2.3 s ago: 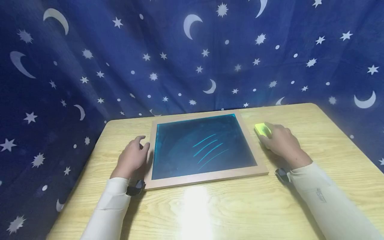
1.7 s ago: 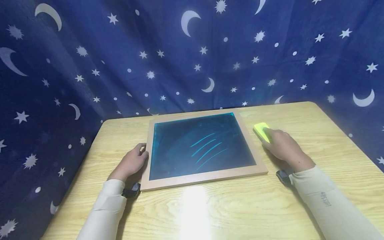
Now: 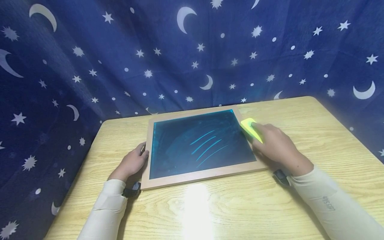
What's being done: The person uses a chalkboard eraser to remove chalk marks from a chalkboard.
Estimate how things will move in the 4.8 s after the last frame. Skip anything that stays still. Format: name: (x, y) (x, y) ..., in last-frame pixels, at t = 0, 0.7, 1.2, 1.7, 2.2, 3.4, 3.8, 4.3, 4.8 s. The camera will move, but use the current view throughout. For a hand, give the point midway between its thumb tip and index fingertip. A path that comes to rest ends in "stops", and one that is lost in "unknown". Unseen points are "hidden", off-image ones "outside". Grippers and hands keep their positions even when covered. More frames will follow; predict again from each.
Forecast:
yellow chalkboard eraser: (252, 130) (242, 137) (238, 141) (238, 142) (237, 143) (224, 150) (224, 150) (224, 150) (218, 154)
right hand: (255, 131) (246, 139) (243, 144) (243, 146) (241, 147) (227, 155) (227, 155) (227, 156) (220, 160)

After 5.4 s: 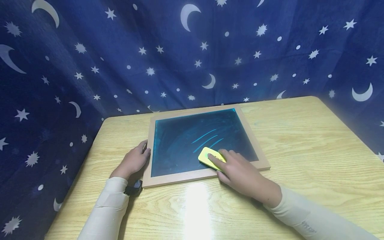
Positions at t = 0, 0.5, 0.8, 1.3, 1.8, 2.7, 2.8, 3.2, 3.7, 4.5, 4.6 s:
yellow chalkboard eraser: (212, 159) (209, 161) (209, 161) (216, 155) (227, 147) (234, 141) (234, 141) (227, 146) (214, 156) (203, 161) (203, 161)
right hand: (214, 163) (211, 166) (211, 166) (219, 160) (230, 152) (238, 146) (237, 146) (229, 152) (216, 162) (205, 166) (205, 166)

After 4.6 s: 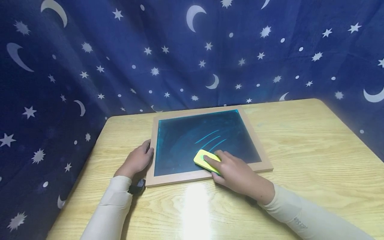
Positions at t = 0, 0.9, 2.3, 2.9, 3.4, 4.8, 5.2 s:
yellow chalkboard eraser: (208, 161) (219, 150) (238, 139) (234, 141) (226, 146) (227, 145) (232, 142)
right hand: (209, 166) (222, 154) (240, 143) (236, 145) (227, 151) (229, 150) (234, 146)

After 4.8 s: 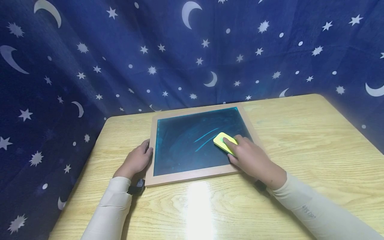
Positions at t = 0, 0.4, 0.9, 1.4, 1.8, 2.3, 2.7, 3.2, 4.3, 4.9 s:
yellow chalkboard eraser: (226, 143) (231, 140) (237, 135) (237, 135) (234, 136) (230, 134) (230, 134) (227, 135) (215, 143) (203, 158)
right hand: (227, 148) (233, 144) (240, 140) (240, 140) (237, 139) (232, 139) (231, 138) (229, 140) (217, 151) (206, 165)

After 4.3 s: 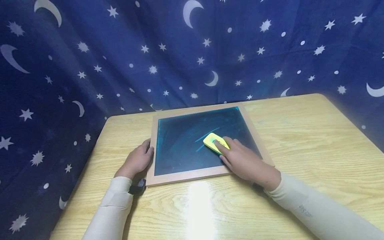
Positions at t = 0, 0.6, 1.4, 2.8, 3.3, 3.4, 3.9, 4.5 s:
yellow chalkboard eraser: (217, 143) (204, 158) (205, 150) (220, 139) (208, 150) (206, 153) (200, 161) (209, 150)
right hand: (219, 150) (207, 165) (209, 156) (222, 145) (211, 157) (209, 159) (203, 167) (213, 156)

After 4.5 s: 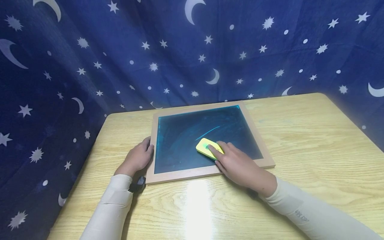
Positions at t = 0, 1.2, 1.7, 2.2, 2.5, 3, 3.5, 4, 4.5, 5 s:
yellow chalkboard eraser: (210, 149) (232, 130) (226, 127) (216, 130) (209, 135) (198, 145) (203, 141) (227, 130) (232, 128) (210, 141)
right hand: (214, 155) (235, 134) (229, 132) (219, 136) (212, 140) (202, 151) (206, 147) (231, 136) (236, 135) (215, 149)

